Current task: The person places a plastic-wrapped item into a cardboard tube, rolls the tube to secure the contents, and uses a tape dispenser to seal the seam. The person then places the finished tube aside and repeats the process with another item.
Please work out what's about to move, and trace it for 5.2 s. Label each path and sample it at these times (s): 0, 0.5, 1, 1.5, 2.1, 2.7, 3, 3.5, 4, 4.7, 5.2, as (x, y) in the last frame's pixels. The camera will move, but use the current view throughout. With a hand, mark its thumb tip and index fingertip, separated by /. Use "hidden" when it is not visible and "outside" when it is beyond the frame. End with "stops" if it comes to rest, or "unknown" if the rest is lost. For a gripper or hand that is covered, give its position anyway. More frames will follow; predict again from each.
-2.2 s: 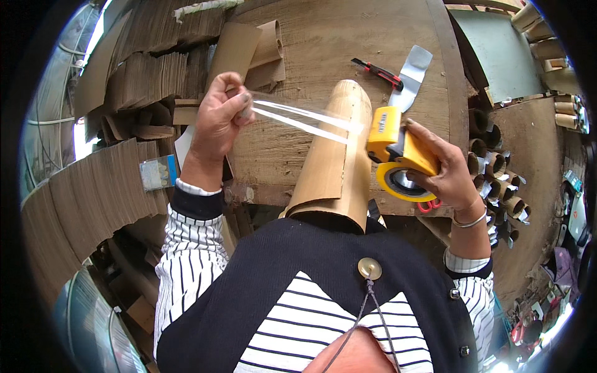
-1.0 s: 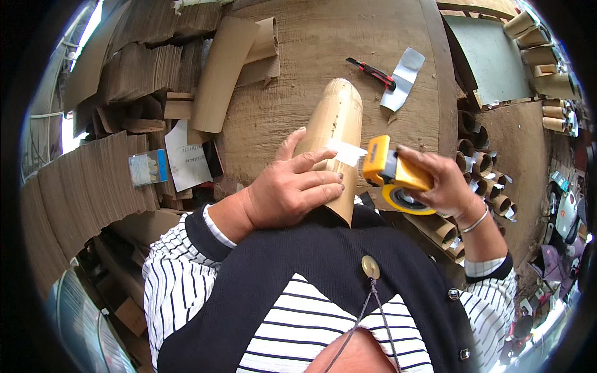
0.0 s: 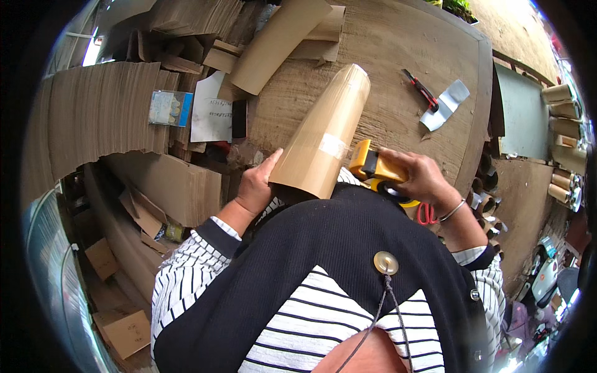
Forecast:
taped cardboard tube: (324, 131) (306, 136) (308, 130) (295, 128) (276, 126) (278, 116) (279, 111) (342, 86) (374, 135) (299, 123) (301, 137)
yellow tape dispenser: (382, 173) (330, 129) (361, 155) (401, 146) (408, 154) stops
left hand: (282, 167)/(279, 145) (267, 170)/(276, 141) (268, 173)/(276, 147) (259, 169)/(255, 144) (214, 151)/(213, 140) (209, 124)/(210, 127) (203, 107)/(207, 110) (333, 136)/(324, 128) (366, 123)/(376, 73) (221, 110)/(222, 83) (245, 132)/(223, 101)
right hand: (386, 180)/(377, 146) (334, 134)/(312, 109) (366, 156)/(349, 141) (403, 145)/(415, 130) (345, 98)/(356, 88) (335, 120)/(340, 113) (351, 101)/(348, 103) (391, 117)/(390, 116) (384, 99)/(385, 74) (377, 113)/(373, 115) (364, 118)/(354, 122)

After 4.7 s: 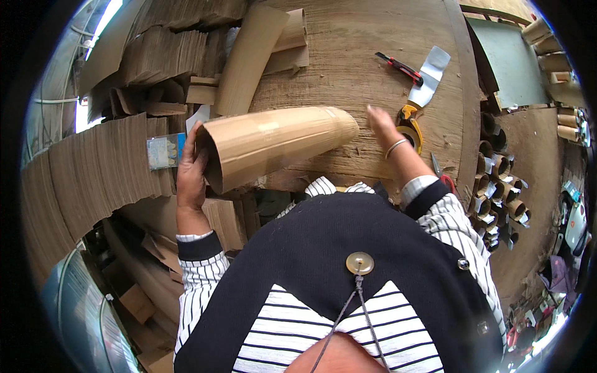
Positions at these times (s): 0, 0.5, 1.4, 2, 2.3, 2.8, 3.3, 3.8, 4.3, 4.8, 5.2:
taped cardboard tube: (278, 142) (288, 152) (290, 114) (251, 94) (262, 112) (317, 117) (344, 148) (319, 160) (334, 169) (347, 163) (362, 164)
left hand: (202, 151)/(196, 126) (225, 168)/(200, 144) (192, 174)/(174, 118) (214, 140)/(231, 112) (255, 119)/(282, 101) (289, 127)/(317, 124) (297, 134)/(317, 139) (263, 142)/(275, 150) (280, 121)/(283, 128) (325, 150)/(338, 125) (354, 190)/(388, 166)
right hand: (358, 105)/(356, 109) (348, 114)/(340, 120) (371, 80)/(353, 80) unknown

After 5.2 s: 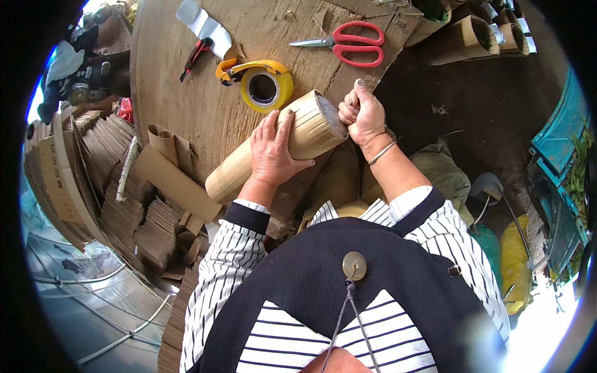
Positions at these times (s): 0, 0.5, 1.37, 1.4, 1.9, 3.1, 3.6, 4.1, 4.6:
taped cardboard tube: (272, 145) (276, 142) (295, 157) (294, 156) (291, 151) (292, 154) (313, 123) (319, 102) (284, 107)
left hand: (308, 161)/(290, 111) (300, 160)/(283, 108) (307, 166)/(285, 111) (307, 165)/(286, 110) (318, 144)/(311, 100) (317, 139)/(299, 120) (300, 234)/(302, 232) (328, 213)/(330, 210) (393, 213)/(393, 210)
right hand: (364, 77)/(360, 101) (369, 88)/(372, 108) (340, 149)/(347, 116) (339, 148)/(348, 115) (329, 140)/(329, 113) (330, 140)/(315, 89) (341, 122)/(288, 90) (348, 103)/(293, 70) (324, 100)/(273, 74)

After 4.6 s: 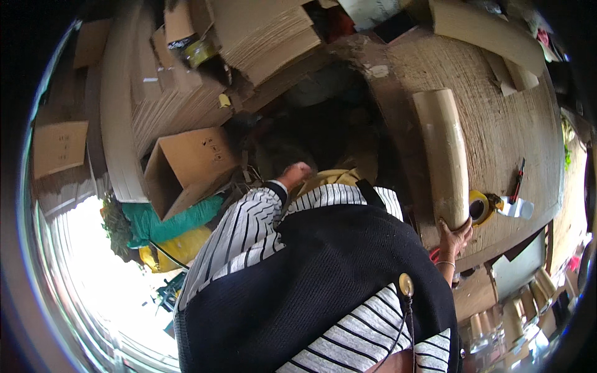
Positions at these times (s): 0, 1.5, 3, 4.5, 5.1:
taped cardboard tube: (445, 157) (440, 159) (433, 162) stops
curled cardboard sheet: (487, 33) (487, 33) (528, 24) (510, 38) (510, 38)
left hand: (309, 173)/(310, 172) (289, 112)/(289, 113) (291, 182)/(291, 180) (277, 164)/(279, 160) (283, 112)/(285, 110)
right hand: (441, 222)/(471, 216) (450, 175)/(472, 172) (516, 20)/(507, 10) (408, 39)/(412, 27) (396, 192)/(404, 185)

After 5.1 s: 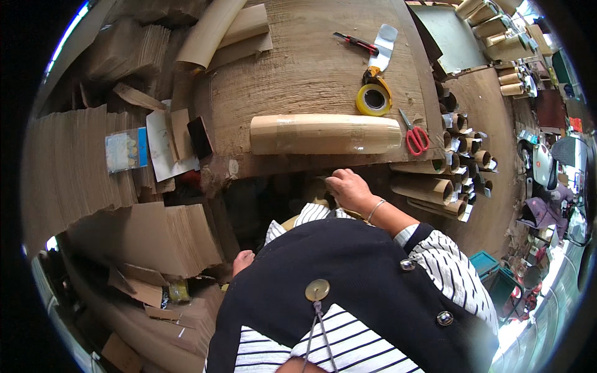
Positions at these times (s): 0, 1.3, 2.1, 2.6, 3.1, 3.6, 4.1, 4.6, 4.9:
taped cardboard tube: (326, 134) (326, 134) (321, 116) (344, 74) (376, 54) (349, 67) (297, 120) (325, 108) (325, 108)
yellow tape dispenser: (374, 94) (393, 95) (402, 93) stops
round cardboard disc: hidden hidden (285, 185) (285, 185) (285, 185) (298, 194) (292, 199) (293, 176) (291, 181)
left hand: (252, 251)/(252, 248) (316, 276)/(315, 275) (349, 242)/(348, 242) (310, 204)/(309, 204) (301, 187)/(301, 189) (307, 198)/(306, 198) (299, 205)/(300, 202) (295, 174)/(293, 175) (298, 167)/(294, 169)
right hand: (335, 189)/(331, 180) (396, 96)/(403, 88) (355, 122)/(339, 97) (380, 93)/(378, 58) (386, 89)/(390, 47) (377, 97)/(379, 59) (333, 124)/(320, 106) (311, 157)/(295, 140) (334, 170)/(313, 149)

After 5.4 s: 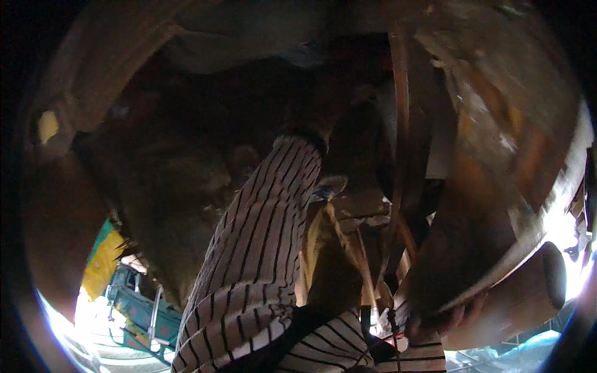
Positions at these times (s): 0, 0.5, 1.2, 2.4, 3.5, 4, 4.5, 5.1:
round cardboard disc: (342, 140) (378, 285) (491, 300) (515, 327) (516, 328) hidden hidden (523, 351)
square cardboard piece: (377, 90) (450, 273) (507, 284) (525, 323) (506, 357) hidden hidden hidden
left hand: (323, 114)/(316, 103) (313, 264)/(317, 225) (478, 280)/(482, 240) (522, 328)/(536, 291) unknown
right hand: (418, 302)/(465, 284) (427, 261)/(460, 231) (495, 273)/(492, 262) (515, 320)/(530, 276) (501, 303)/(559, 263) unknown

